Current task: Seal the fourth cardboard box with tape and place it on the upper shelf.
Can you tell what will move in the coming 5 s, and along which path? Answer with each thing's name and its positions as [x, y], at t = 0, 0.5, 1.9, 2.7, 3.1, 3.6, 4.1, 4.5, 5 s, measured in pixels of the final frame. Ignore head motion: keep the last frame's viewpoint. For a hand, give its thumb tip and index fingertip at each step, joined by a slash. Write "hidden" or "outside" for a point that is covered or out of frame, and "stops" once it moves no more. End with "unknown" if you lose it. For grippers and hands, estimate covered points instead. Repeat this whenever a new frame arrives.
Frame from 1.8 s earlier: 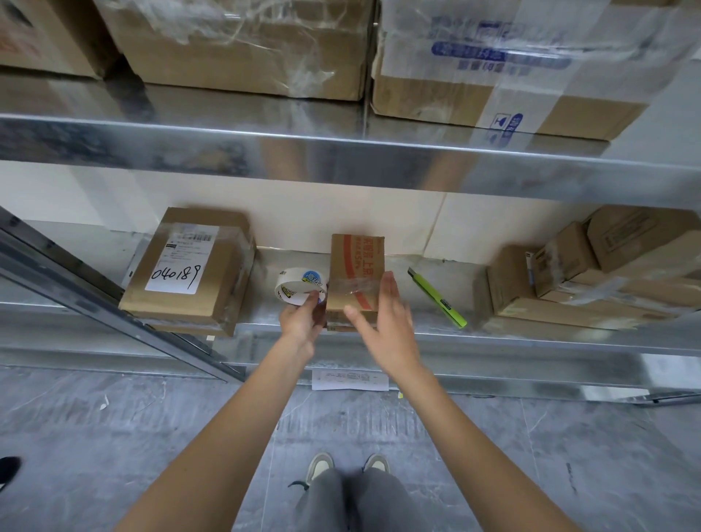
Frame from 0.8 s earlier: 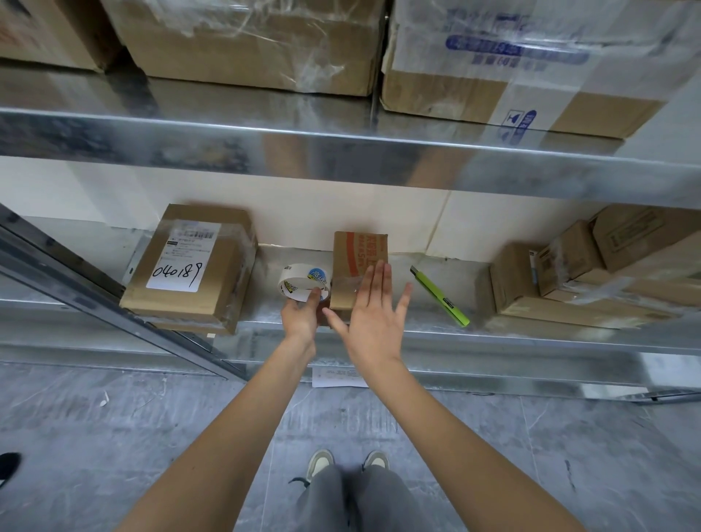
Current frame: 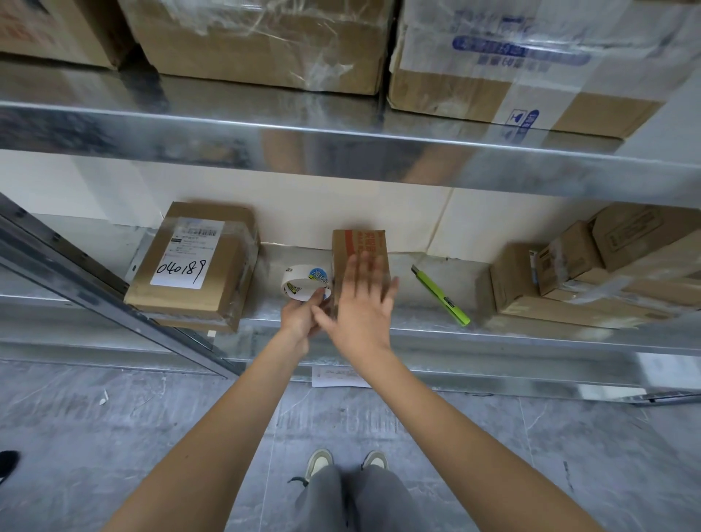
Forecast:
small cardboard box with red stripe: [359, 272] [355, 272] [381, 273] [379, 271] [381, 268] [381, 266] [392, 271] stops
roll of clear tape: [306, 283] [375, 267] [325, 281] [323, 284] [323, 283] [327, 282] [398, 270] [385, 270] [369, 267]
left hand: [324, 291]/[324, 292] [354, 270]/[349, 254] [322, 286]/[309, 276] [337, 291]/[340, 292] [337, 293]/[341, 292] [340, 290]/[342, 292] [377, 265]/[374, 262] [354, 266]/[365, 245] [331, 276]/[349, 254]
right hand: [318, 309]/[358, 261] [363, 297]/[372, 274] [379, 297]/[411, 261] [351, 299]/[403, 262] [347, 305]/[367, 287] [349, 300]/[402, 267] [384, 292]/[404, 263] [389, 294]/[424, 258] [392, 292]/[418, 264]

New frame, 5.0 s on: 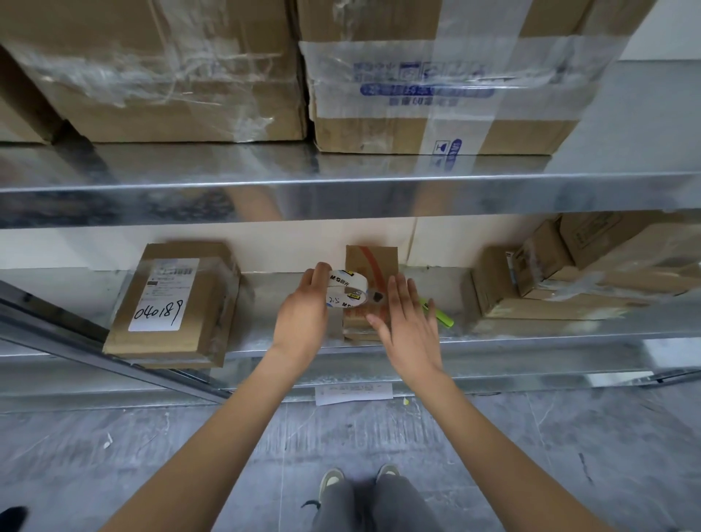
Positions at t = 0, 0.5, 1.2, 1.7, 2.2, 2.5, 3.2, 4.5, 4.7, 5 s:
roll of clear tape: [344, 289] [349, 294] [350, 296] [342, 295] [343, 295] [343, 296] [342, 297] [340, 299] [338, 296] [328, 309]
green utility knife: [440, 315] [440, 315] [440, 315] [440, 315] [411, 296] [420, 298] [396, 311] [427, 319] stops
left hand: [308, 302]/[323, 278] [307, 310]/[345, 277] [368, 276]/[353, 285] [371, 294]/[355, 296] [369, 293]/[355, 296] [370, 294]/[353, 296] [370, 291]/[355, 295] [372, 292]/[360, 300] [369, 285]/[357, 295] [346, 287]/[354, 297]
right hand: [369, 311]/[394, 279] [354, 325]/[389, 286] [356, 330]/[390, 286] [359, 321]/[385, 282] [422, 317]/[425, 312] [432, 298]/[421, 297] [408, 309]/[405, 326] [342, 336]/[373, 291] [346, 323]/[370, 285] [369, 277]/[362, 288]

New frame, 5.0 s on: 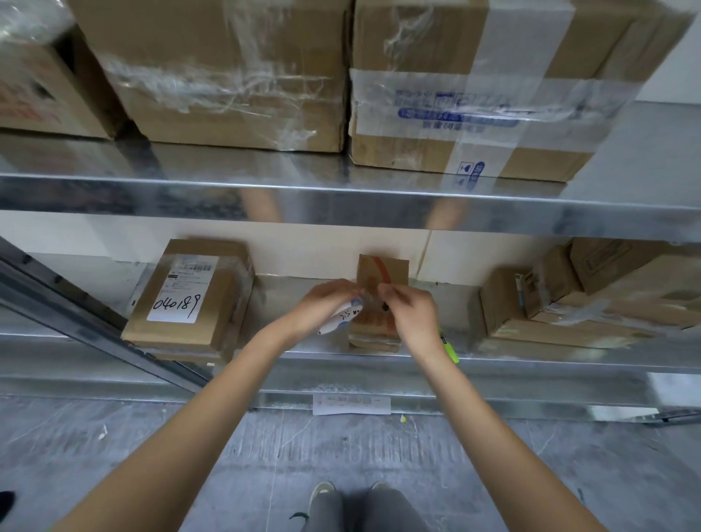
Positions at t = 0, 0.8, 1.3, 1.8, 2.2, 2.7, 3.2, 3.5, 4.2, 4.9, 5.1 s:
small cardboard box with red stripe: [379, 302] [379, 302] [379, 302] [379, 302] [381, 296] [362, 313] [360, 310] [362, 312] [366, 324] [364, 318] [366, 318]
roll of clear tape: [342, 314] [332, 304] [318, 295] [316, 299] [278, 311] [276, 317] stops
left hand: [360, 294]/[366, 305] [341, 301]/[345, 297] [338, 299]/[338, 288] [327, 308]/[322, 297] [285, 328]/[292, 326] [343, 301]/[341, 273] [344, 309]/[339, 292] [347, 305]/[343, 280] [347, 313]/[345, 282] [354, 314]/[352, 292] [355, 311]/[354, 281]
right hand: [381, 286]/[374, 297] [342, 289]/[337, 291] [334, 294]/[338, 292] [322, 292]/[347, 290] [353, 324]/[407, 293] [373, 348]/[376, 274] [357, 340]/[377, 271] [360, 383]/[379, 308] [381, 293]/[385, 301] [366, 304]/[375, 280] [363, 351]/[378, 321]

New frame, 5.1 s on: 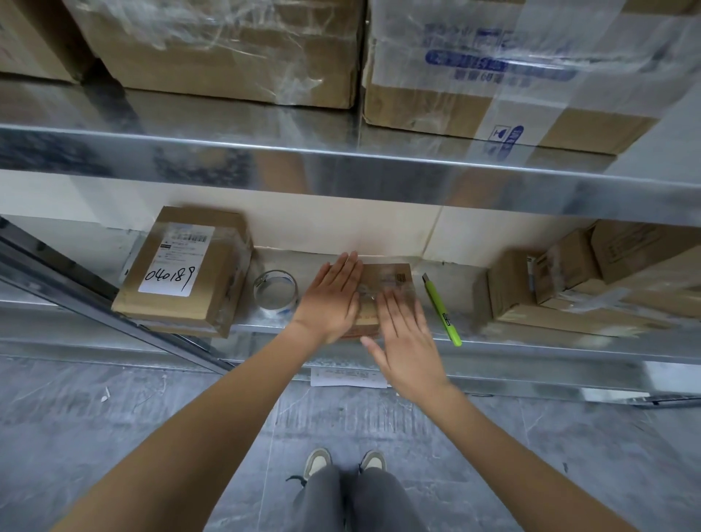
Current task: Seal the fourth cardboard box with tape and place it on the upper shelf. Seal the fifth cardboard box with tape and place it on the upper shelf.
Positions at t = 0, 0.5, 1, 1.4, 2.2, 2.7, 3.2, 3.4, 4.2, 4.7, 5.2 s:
small cardboard box with red stripe: [369, 298] [374, 297] [370, 290] [364, 289] [371, 291] [366, 288] [374, 286] [376, 284] [420, 334] outside outside
left hand: [357, 291]/[358, 259] [351, 278]/[352, 256] [347, 284]/[343, 260] [346, 283]/[343, 263] [351, 273]/[350, 245] [355, 286]/[349, 257] [357, 280]/[352, 248] [333, 264]/[318, 252] [353, 338]/[369, 326] unknown
right hand: [364, 331]/[381, 301] [389, 315]/[407, 275] [390, 255]/[407, 241] [363, 290]/[384, 258] [383, 298]/[398, 259] [372, 264]/[386, 240] [382, 301]/[395, 268] [405, 275]/[422, 268] [505, 332]/[494, 305] outside outside

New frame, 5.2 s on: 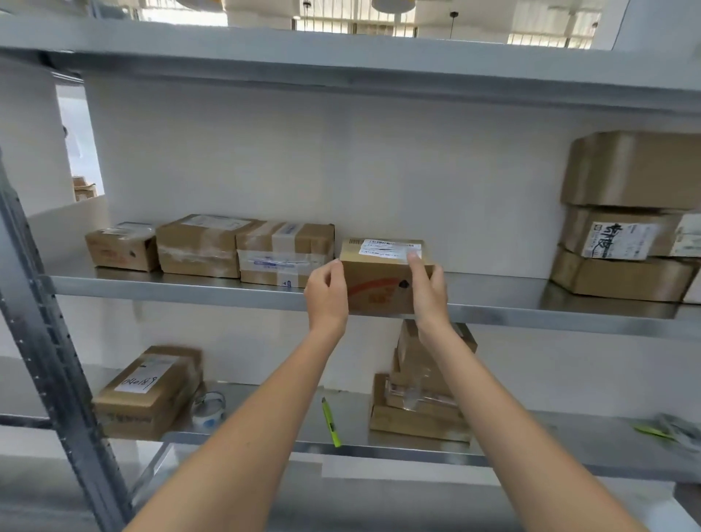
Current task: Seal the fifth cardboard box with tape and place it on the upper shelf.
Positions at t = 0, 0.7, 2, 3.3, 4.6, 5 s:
small cardboard box with red stripe: [381, 277] [365, 264] [387, 266] stops
cardboard box with label 040189: [149, 390] [149, 390] [150, 388] [242, 383] [276, 403] [274, 387]
left hand: [334, 261]/[346, 263] [328, 270]/[326, 260] [164, 382]/[160, 383] [183, 346]/[203, 355] [236, 374]/[245, 383] [229, 356]/[244, 366]
right hand: [413, 253]/[414, 258] [389, 245]/[395, 247] [214, 362]/[218, 350] [269, 350]/[269, 352] [296, 378]/[304, 389] [304, 362]/[312, 368]

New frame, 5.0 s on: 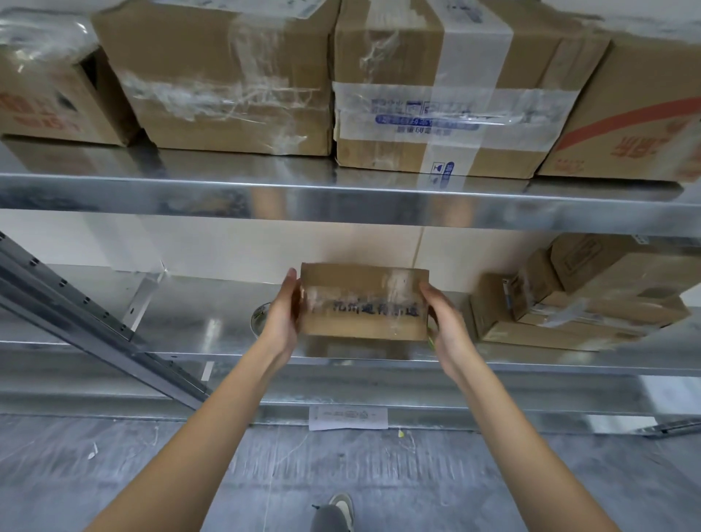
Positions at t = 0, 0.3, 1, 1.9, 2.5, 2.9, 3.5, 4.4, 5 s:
roll of clear tape: [261, 320] [261, 320] [253, 327] [370, 330] [382, 331] [392, 357] [391, 368] [385, 366] [380, 361]
left hand: [298, 272]/[319, 280] [312, 309]/[305, 300] [257, 337]/[261, 327] [373, 317]/[385, 324] [387, 328]/[392, 357] [391, 351]/[403, 381] [397, 363]/[407, 381] [386, 349]/[395, 364] [382, 340]/[372, 330]
right hand: [418, 281]/[416, 280] [401, 308]/[408, 302] [399, 313]/[406, 307] [381, 300]/[377, 298] [393, 302]/[395, 312] [420, 264]/[420, 275] [403, 269]/[409, 268] [390, 254]/[394, 254] [383, 261]/[387, 260]

